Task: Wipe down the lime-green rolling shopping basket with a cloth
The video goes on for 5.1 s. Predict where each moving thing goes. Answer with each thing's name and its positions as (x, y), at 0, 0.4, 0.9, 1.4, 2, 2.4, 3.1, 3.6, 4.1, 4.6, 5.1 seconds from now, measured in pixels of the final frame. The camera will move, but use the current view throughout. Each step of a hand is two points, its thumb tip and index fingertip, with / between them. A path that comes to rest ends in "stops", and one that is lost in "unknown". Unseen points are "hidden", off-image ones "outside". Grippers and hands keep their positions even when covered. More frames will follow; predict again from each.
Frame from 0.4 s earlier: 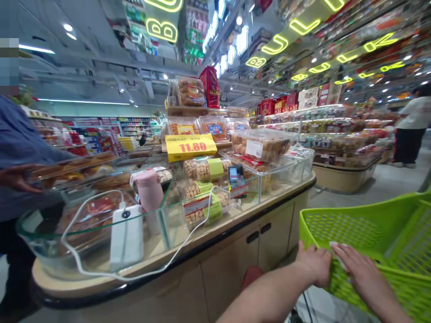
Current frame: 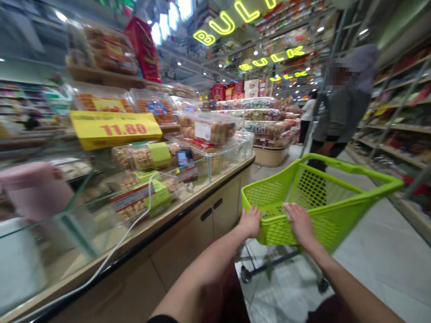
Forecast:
lime-green rolling shopping basket: (306, 202) (302, 205) (302, 202) (303, 201) (303, 203) (304, 200) (291, 197) (290, 195) (294, 197) (298, 198) (294, 197)
small white cloth: (287, 208) (280, 211) (269, 215) (283, 213) (300, 223) (318, 225) (309, 221) (291, 215) (284, 213) (299, 218) (294, 217)
left hand: (261, 231)/(263, 215) (254, 229)/(258, 212) (261, 228)/(263, 211) (260, 228)/(266, 212) (270, 224)/(274, 214) (270, 226)/(277, 215) (261, 227)/(268, 210) (256, 225)/(262, 208) (257, 234)/(260, 213) (266, 232)/(277, 218) (260, 229)/(269, 212)
right hand: (295, 218)/(284, 205) (291, 225)/(280, 212) (272, 232)/(263, 219) (291, 226)/(280, 213) (310, 237)/(295, 223) (328, 239)/(313, 225) (311, 233)/(303, 219) (292, 229)/(284, 214) (289, 228)/(281, 214) (305, 234)/(296, 219) (302, 236)/(291, 221)

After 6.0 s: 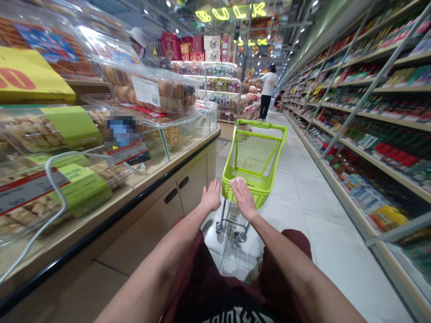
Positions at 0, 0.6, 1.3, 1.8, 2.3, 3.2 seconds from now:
small white cloth: (236, 182) (238, 181) (248, 191) (256, 204) (258, 205) (234, 193)
left hand: (218, 200)/(221, 182) (225, 210)/(226, 190) (249, 204)/(251, 201) (247, 217)/(253, 201) (244, 215)/(248, 199) (225, 209)/(228, 194)
right hand: (238, 194)/(230, 185) (241, 199)/(233, 188) (252, 205)/(248, 193) (260, 211)/(253, 202) (264, 214)/(257, 203) (238, 203)/(231, 195)

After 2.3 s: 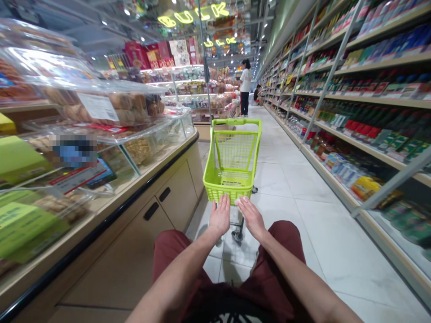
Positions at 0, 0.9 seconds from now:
small white cloth: (238, 202) (214, 194)
left hand: (226, 215)/(229, 198) (208, 213)/(209, 197)
right hand: (245, 210)/(237, 201) (220, 204)/(211, 198)

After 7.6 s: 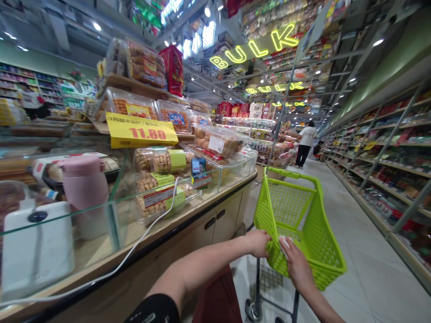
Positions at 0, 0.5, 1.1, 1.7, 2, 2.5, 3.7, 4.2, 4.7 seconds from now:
lime-green rolling shopping basket: (295, 225) (296, 221) (294, 211) (292, 202) (287, 200) (290, 204) (309, 220) (309, 220) (297, 211)
small white cloth: (284, 242) (295, 246) (307, 239) (280, 221) (292, 224) (296, 230) hidden (364, 264) (332, 235)
left hand: (271, 255)/(274, 240) (277, 263)/(285, 243) (266, 243)/(274, 229) (265, 235)/(274, 223) (265, 233)/(271, 221) (270, 231)/(276, 224) (320, 237)/(310, 230) (310, 231)/(304, 220) (288, 222)/(290, 209)
right hand: (294, 259)/(281, 242) (304, 259)/(293, 245) (312, 252)/(303, 239) (286, 235)/(278, 223) (294, 236)/(288, 224) (303, 243)/(293, 229) unknown

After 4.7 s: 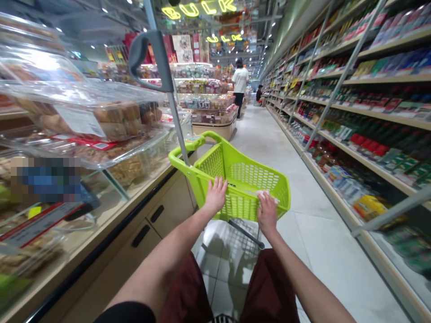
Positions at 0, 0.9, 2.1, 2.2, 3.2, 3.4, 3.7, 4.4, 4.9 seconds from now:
lime-green rolling shopping basket: (232, 181) (230, 182) (236, 184) (236, 184) (235, 179) (235, 179) (238, 180) (242, 186) (237, 183)
small white cloth: (263, 195) (238, 189) (210, 177) (206, 174) (236, 185) (229, 181) (245, 191) (249, 199) (256, 198)
left hand: (225, 196)/(227, 181) (232, 197)/(235, 183) (205, 179)/(212, 172) (201, 177)/(208, 170) (230, 187)/(236, 181) (225, 185)/(230, 178) (240, 193)/(243, 183) (217, 189)/(218, 177) (213, 189)/(217, 177)
right hand: (261, 207)/(257, 194) (237, 200)/(239, 186) (254, 205)/(251, 196) (253, 205)/(252, 196) (255, 204)/(251, 194) (255, 204)/(252, 195) (248, 197)/(248, 185) (248, 201)/(245, 191) (262, 203)/(258, 194)

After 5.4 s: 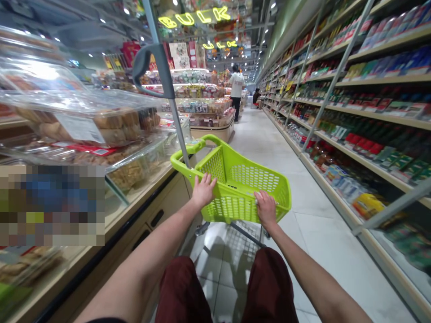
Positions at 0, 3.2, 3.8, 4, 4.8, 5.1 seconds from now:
lime-green rolling shopping basket: (233, 182) (226, 174) (225, 171) (227, 175) (226, 185) (226, 191)
small white cloth: (257, 196) (259, 189) (261, 189) (263, 189) (272, 195) (245, 194)
left hand: (215, 194)/(217, 178) (206, 256)/(205, 257) unknown
right hand: (261, 203)/(256, 194) (262, 194)/(258, 185) (262, 193)/(259, 186) (265, 194)/(261, 187) (271, 201)/(265, 191) (242, 201)/(242, 190)

